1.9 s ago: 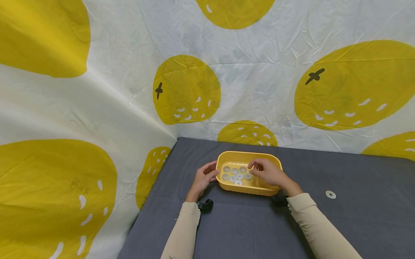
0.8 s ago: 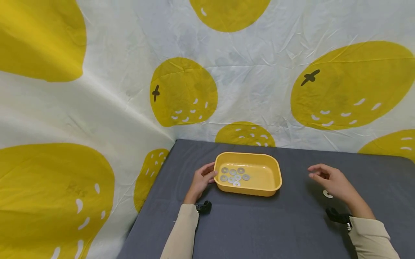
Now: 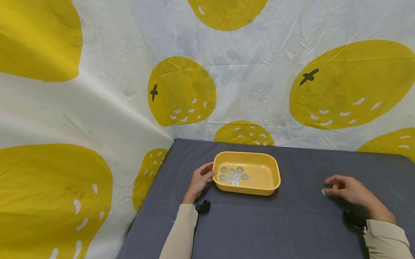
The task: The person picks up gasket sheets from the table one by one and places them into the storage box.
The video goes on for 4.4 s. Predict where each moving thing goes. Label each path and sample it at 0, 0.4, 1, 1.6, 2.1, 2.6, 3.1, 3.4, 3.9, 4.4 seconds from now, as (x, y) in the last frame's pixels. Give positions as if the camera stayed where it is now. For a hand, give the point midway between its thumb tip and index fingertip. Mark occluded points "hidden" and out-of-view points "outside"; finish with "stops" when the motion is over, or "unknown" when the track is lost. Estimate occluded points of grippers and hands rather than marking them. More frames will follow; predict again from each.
round silver metal gasket: (326, 192) (326, 192) (325, 193) (325, 193) (319, 187) (314, 184) (309, 182) (306, 183) (302, 180) (295, 178)
right hand: (330, 188) (332, 193) (331, 195) (325, 193) (321, 189) (317, 188) (312, 185) (308, 185) (304, 182) (298, 180)

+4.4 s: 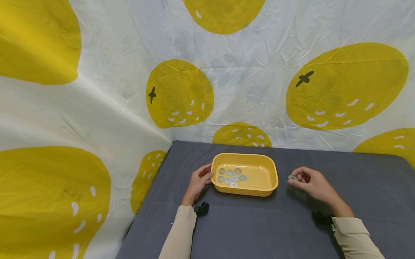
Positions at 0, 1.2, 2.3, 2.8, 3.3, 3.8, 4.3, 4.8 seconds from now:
round silver metal gasket: (292, 178) (277, 172) (253, 167) (247, 167) stops
right hand: (296, 180) (280, 173) (256, 169) (250, 168) stops

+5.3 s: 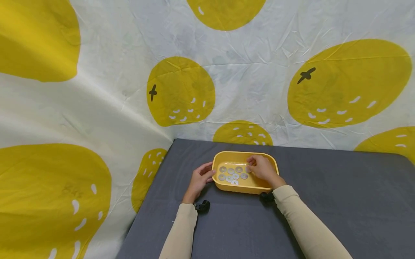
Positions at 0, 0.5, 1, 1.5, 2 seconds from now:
right hand: (252, 165) (251, 159) (267, 151) (285, 164) (292, 168)

